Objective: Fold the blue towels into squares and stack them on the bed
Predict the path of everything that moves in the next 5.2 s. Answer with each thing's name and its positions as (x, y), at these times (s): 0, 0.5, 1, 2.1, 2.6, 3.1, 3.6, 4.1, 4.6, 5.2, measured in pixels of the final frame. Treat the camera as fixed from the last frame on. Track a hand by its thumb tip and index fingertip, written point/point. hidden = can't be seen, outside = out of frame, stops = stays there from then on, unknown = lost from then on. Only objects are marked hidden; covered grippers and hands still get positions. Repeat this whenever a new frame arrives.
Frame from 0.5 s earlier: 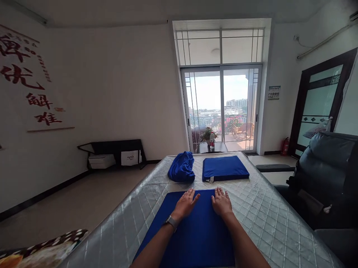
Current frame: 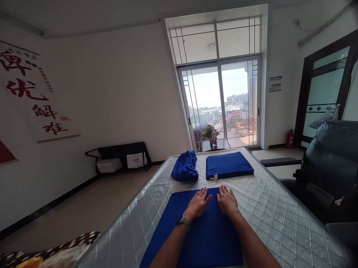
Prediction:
left hand: (210, 198)/(208, 190) (186, 198)/(182, 191) (185, 197)/(181, 191) (184, 198)/(182, 191) (186, 198)/(183, 191) (216, 205)/(214, 195) (178, 209)/(172, 201) (177, 208)/(172, 200) (178, 208)/(173, 200) (209, 217)/(208, 204)

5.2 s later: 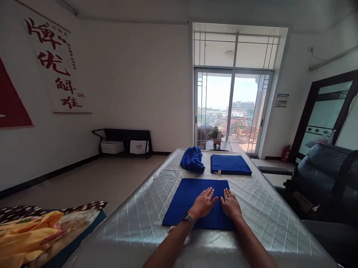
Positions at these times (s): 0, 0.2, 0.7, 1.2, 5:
left hand: (215, 199)/(213, 190) (223, 201)/(219, 193) (186, 200)/(180, 192) (187, 201)/(181, 192) unknown
right hand: (222, 199)/(224, 191) (222, 199)/(224, 191) (221, 198)/(224, 190) (220, 211)/(224, 201) (219, 212)/(223, 201)

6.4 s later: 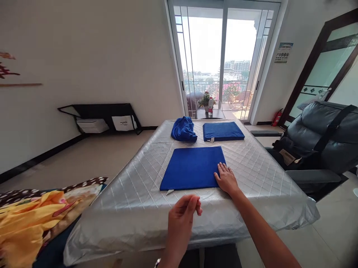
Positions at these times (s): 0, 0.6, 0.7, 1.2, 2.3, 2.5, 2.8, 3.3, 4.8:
left hand: (199, 199)/(199, 199) (207, 197)/(209, 187) (207, 187)/(214, 181) (199, 176)/(196, 167) (177, 180)/(176, 173) (176, 181)/(176, 184) (177, 182)/(176, 188) (220, 175)/(221, 169) (179, 172)/(171, 165)
right hand: (215, 173)/(218, 164) (215, 172)/(218, 163) (215, 173)/(218, 164) (215, 173)/(218, 164) (221, 180)/(222, 171) (222, 181)/(221, 171) (219, 182)/(219, 173) (223, 182)/(221, 172) (216, 159)/(219, 153)

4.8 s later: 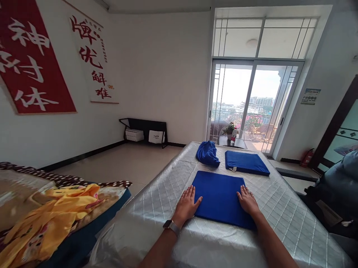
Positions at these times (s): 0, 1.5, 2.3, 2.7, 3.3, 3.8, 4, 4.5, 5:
left hand: (202, 197)/(194, 187) (204, 182)/(197, 176) (202, 181)/(197, 176) (201, 181)/(196, 176) (237, 185)/(234, 181) (220, 178)/(216, 173) (210, 176)/(206, 171) stops
right hand: (238, 193)/(241, 186) (239, 194)/(241, 187) (236, 182)/(238, 177) stops

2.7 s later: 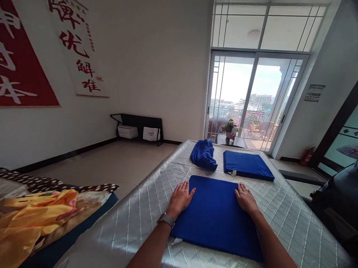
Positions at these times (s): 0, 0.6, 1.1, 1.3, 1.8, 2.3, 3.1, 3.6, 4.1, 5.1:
left hand: (194, 189)/(189, 182) (237, 196)/(234, 189) (217, 186)/(213, 178) (205, 183)/(201, 176) (204, 182)/(199, 176) (204, 182)/(199, 175) (202, 181)/(196, 174) (244, 219)/(241, 200) (203, 184)/(196, 178) (215, 189)/(209, 179)

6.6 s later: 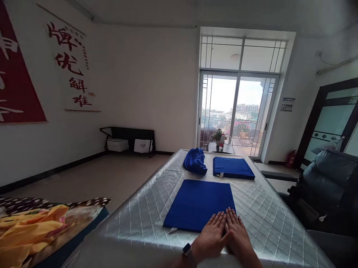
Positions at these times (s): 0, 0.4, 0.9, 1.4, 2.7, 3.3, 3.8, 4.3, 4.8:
folded blue towel: (203, 203) (203, 203) (203, 203) (205, 203) (221, 202) (235, 142) (233, 165) stops
left hand: (231, 234)/(231, 216) (187, 224)/(186, 209) (177, 230)/(181, 222) (178, 230)/(180, 224) (183, 180)/(186, 176) (215, 132)/(215, 132) (218, 171)/(219, 171) (217, 172)/(218, 172) (221, 174)/(221, 168)
right hand: (227, 227)/(225, 213) (227, 224)/(226, 211) (230, 231)/(225, 230) (235, 229)/(230, 233) (270, 194)/(265, 183) (256, 135)/(256, 135) (252, 175)/(252, 174) (251, 175)/(250, 172) (247, 178)/(245, 171)

